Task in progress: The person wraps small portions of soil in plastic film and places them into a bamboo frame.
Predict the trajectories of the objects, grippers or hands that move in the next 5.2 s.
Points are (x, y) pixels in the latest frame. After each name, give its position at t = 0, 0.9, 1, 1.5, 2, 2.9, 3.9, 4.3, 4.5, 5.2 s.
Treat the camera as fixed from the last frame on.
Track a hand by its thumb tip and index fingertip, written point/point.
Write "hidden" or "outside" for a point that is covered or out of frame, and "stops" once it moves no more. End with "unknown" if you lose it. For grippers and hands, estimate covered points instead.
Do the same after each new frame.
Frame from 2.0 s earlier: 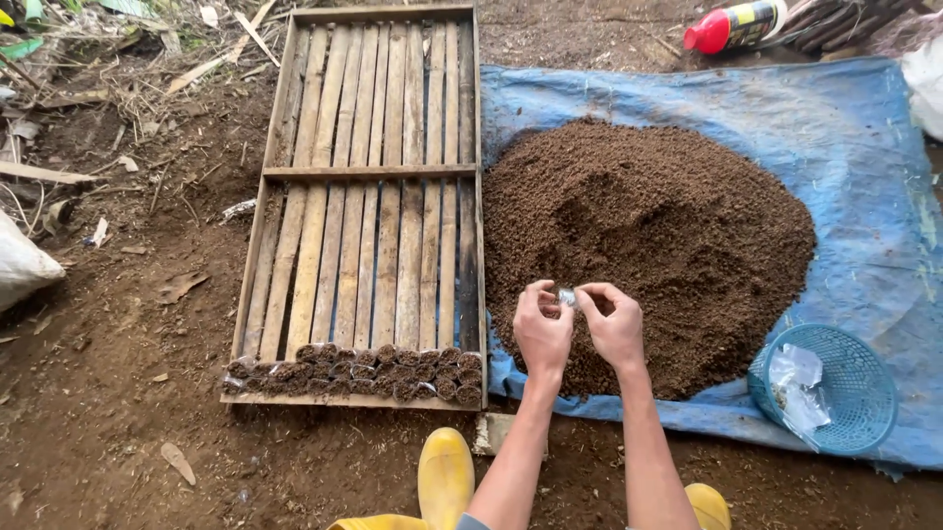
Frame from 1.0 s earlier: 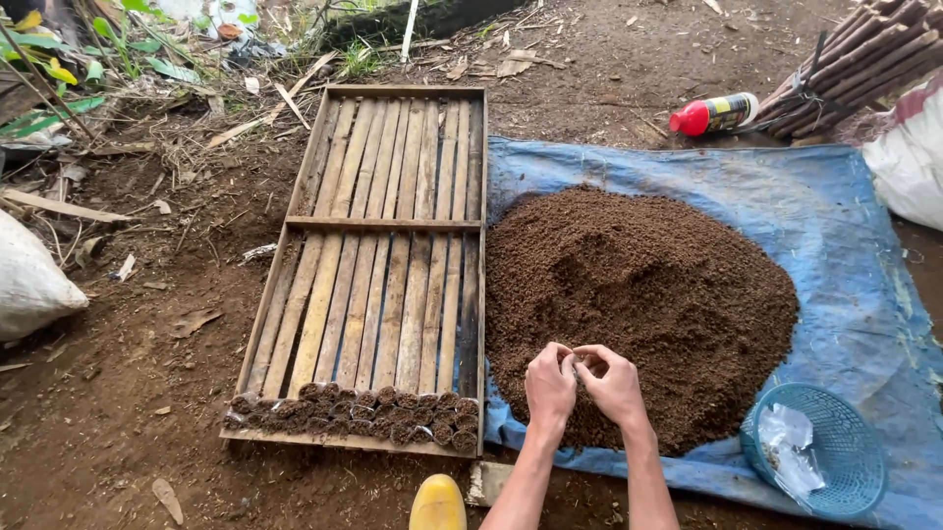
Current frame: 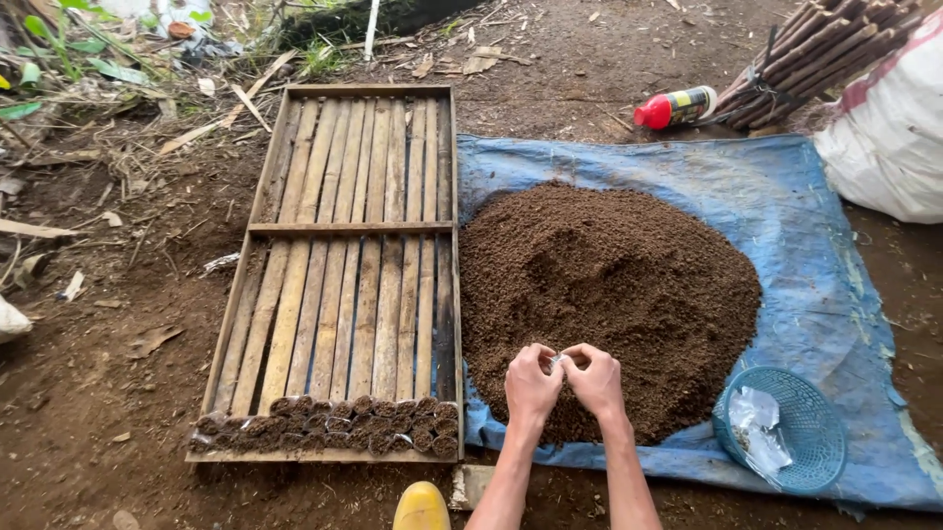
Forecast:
small clear plastic bag: (558, 359) (570, 350) (571, 351) (569, 337) (573, 341) (575, 330) (554, 325) (564, 335) (559, 338) (549, 341)
left hand: (558, 366)/(553, 360) (564, 349)/(566, 347) (564, 345)/(566, 346) (572, 342)/(560, 341) (566, 338)/(565, 346) (569, 336)/(569, 342) (547, 335)/(549, 341) (560, 341)/(561, 346) (561, 343)/(560, 348) (541, 343)/(542, 349)
right hand: (563, 359)/(561, 355) (574, 357)/(565, 343) (577, 356)/(569, 344) (581, 340)/(577, 334) (584, 342)/(580, 338) (602, 328)/(606, 322) (626, 312)/(610, 330) (622, 297)/(609, 320) (620, 301)/(606, 325) (566, 323)/(564, 322)

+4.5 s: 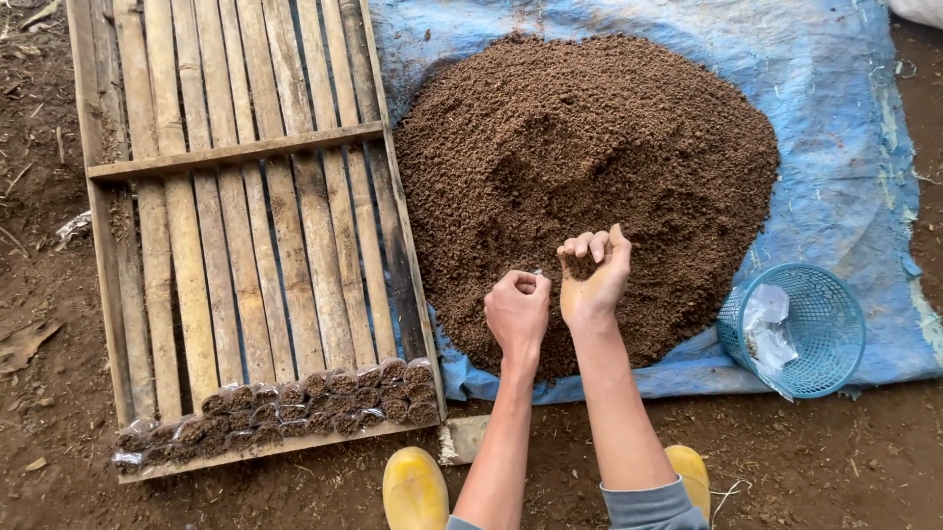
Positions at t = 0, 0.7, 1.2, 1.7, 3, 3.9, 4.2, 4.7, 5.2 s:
left hand: (542, 282)/(542, 287) (518, 286)/(519, 290) (525, 282)/(525, 286) (539, 272)/(538, 272) (541, 285)/(533, 285) (544, 290)/(542, 294) (533, 284)/(534, 287) (539, 293)/(536, 290) (543, 284)/(539, 284)
right hand: (618, 225)/(601, 261) (548, 260)/(545, 258) (534, 285)/(537, 262) (557, 272)/(553, 250) (559, 281)/(547, 268) (560, 279)/(552, 269) (563, 274)/(556, 265) (556, 281)/(552, 269) (601, 240)/(641, 216)

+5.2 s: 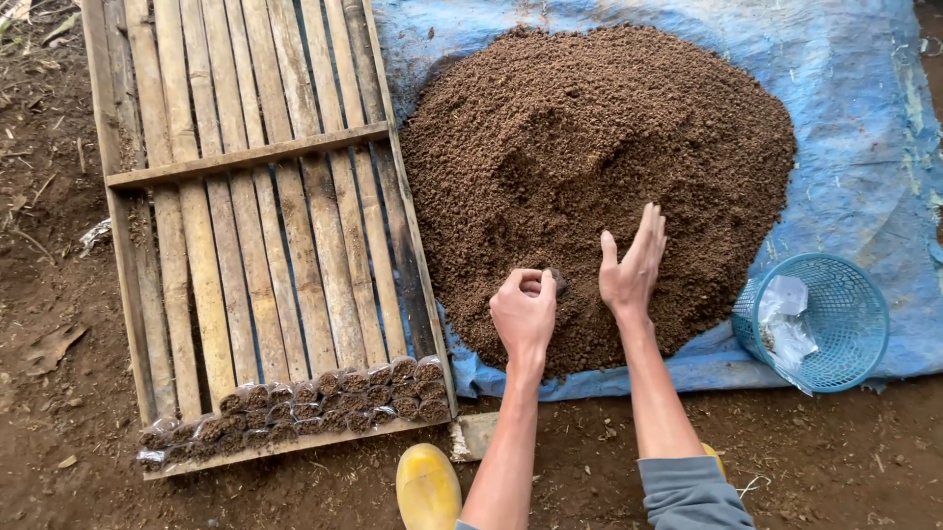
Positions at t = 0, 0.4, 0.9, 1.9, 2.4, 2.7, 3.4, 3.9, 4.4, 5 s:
small clear plastic bag: (553, 280) (558, 289) (559, 299) (566, 287) stops
left hand: (550, 278)/(546, 278) (557, 285)/(555, 288) (555, 297)/(541, 293) (557, 284)/(559, 277) (553, 285)/(557, 278) (556, 287)/(560, 280) (550, 282)/(552, 276) (561, 288)/(550, 286) (556, 296)/(554, 303) (558, 290)/(555, 300)
right hand: (607, 232)/(649, 206) (622, 227)/(618, 214) (631, 228)/(609, 260) (639, 244)/(605, 277) (630, 243)/(576, 269) (575, 278)/(579, 270) (567, 288)/(566, 274) (567, 280)/(566, 272) (597, 262)/(591, 251) (586, 254)/(586, 228)

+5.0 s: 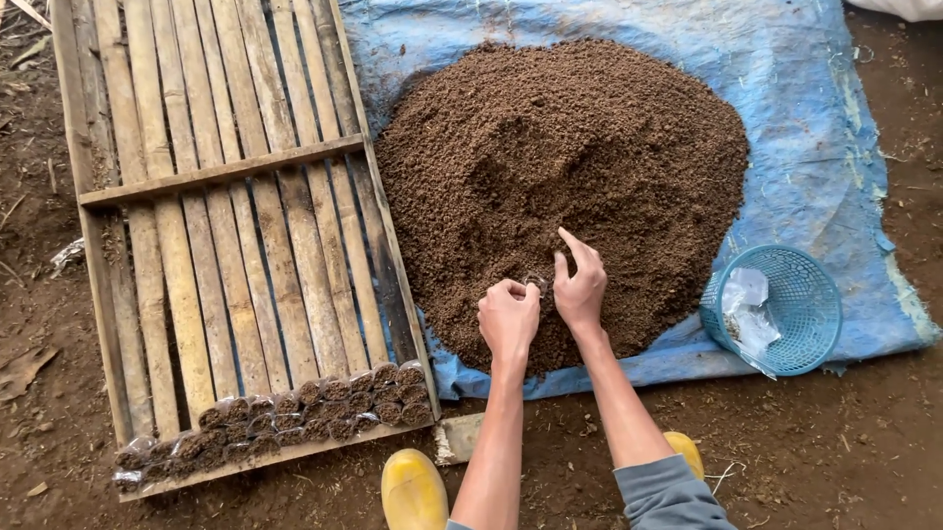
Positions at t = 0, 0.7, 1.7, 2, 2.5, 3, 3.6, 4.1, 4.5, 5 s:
left hand: (533, 290)/(532, 299) (537, 291)/(540, 294) (535, 284)/(529, 292) (533, 286)/(533, 290) (524, 287)/(526, 288) (527, 287)/(528, 287) (524, 284)/(526, 286) (535, 279)/(519, 279) (528, 280)/(527, 279) (538, 290)/(529, 303)
right hand: (559, 254)/(559, 230) (620, 236)/(604, 249) (583, 229)/(552, 247) (546, 272)/(544, 261) (542, 279)/(538, 261) (546, 275)/(541, 259) (545, 279)/(542, 272) (541, 273)/(536, 264) (559, 267)/(565, 243) (590, 252)/(578, 260)

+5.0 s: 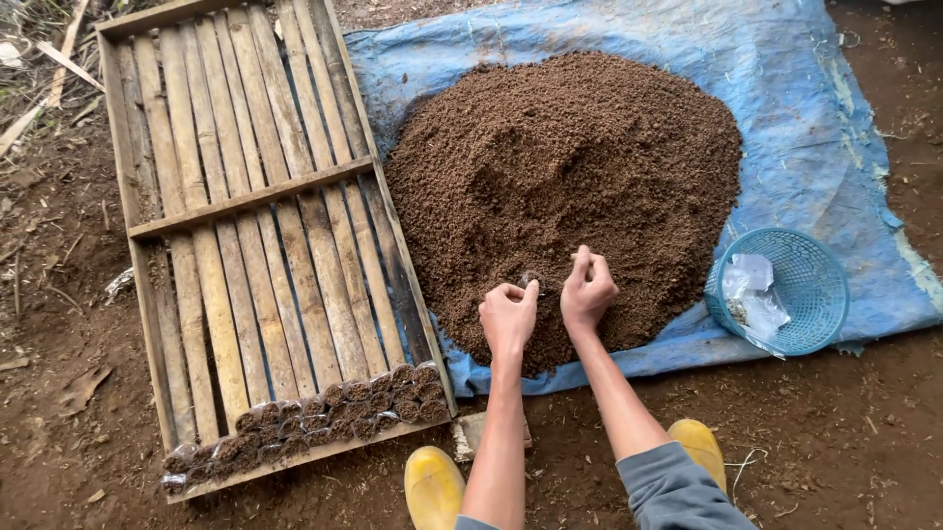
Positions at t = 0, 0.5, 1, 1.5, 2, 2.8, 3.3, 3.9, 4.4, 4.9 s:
left hand: (537, 285)/(530, 299) (535, 284)/(530, 295) (533, 277)/(539, 287) (528, 281)/(534, 291) (529, 287)/(534, 296) (530, 282)/(525, 278) (533, 290)/(529, 283) (526, 285)/(518, 276) (528, 290)/(529, 293) (530, 279)/(521, 289)
right hand: (585, 247)/(575, 256) (611, 226)/(599, 238) (589, 216)/(570, 235) (576, 216)/(560, 249) (540, 252)/(541, 249) (544, 279)/(538, 268) (537, 279)/(534, 267) (539, 281)/(537, 268) (534, 286)/(535, 270) (582, 240)/(586, 232)

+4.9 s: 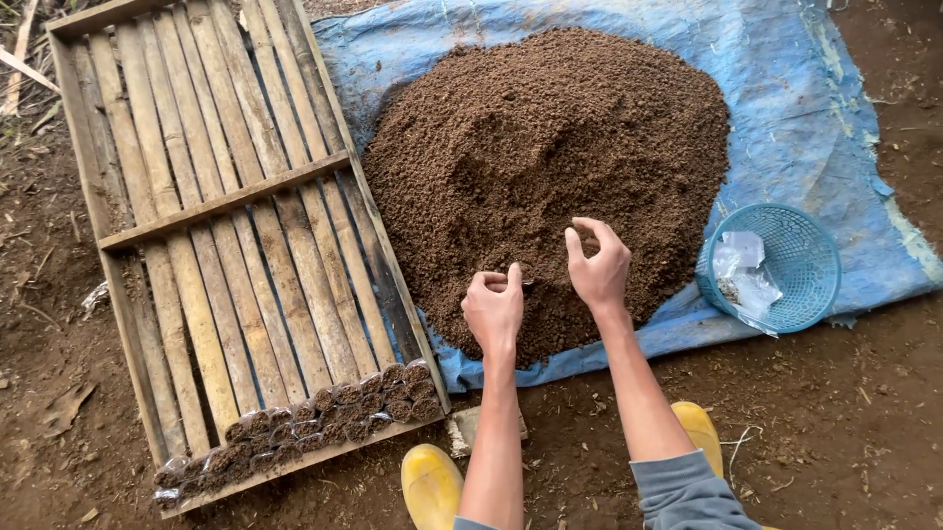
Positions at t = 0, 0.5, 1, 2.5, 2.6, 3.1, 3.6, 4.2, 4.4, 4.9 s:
left hand: (517, 272)/(509, 283) (520, 279)/(514, 280) (514, 279)/(513, 277) (518, 287)/(521, 288) (517, 288)/(519, 287) (510, 279)/(515, 277) (517, 289)/(519, 287) (519, 286)/(519, 289) (516, 288)/(518, 287) (511, 290)/(512, 292)
right hand: (569, 229)/(572, 220) (557, 247)/(555, 245) (574, 209)/(557, 222) (534, 276)/(531, 268) (534, 282)/(533, 272) (537, 273)/(536, 269) (533, 282)/(532, 275) (539, 275)/(535, 269) (538, 280)/(537, 276) (539, 283)/(535, 279)

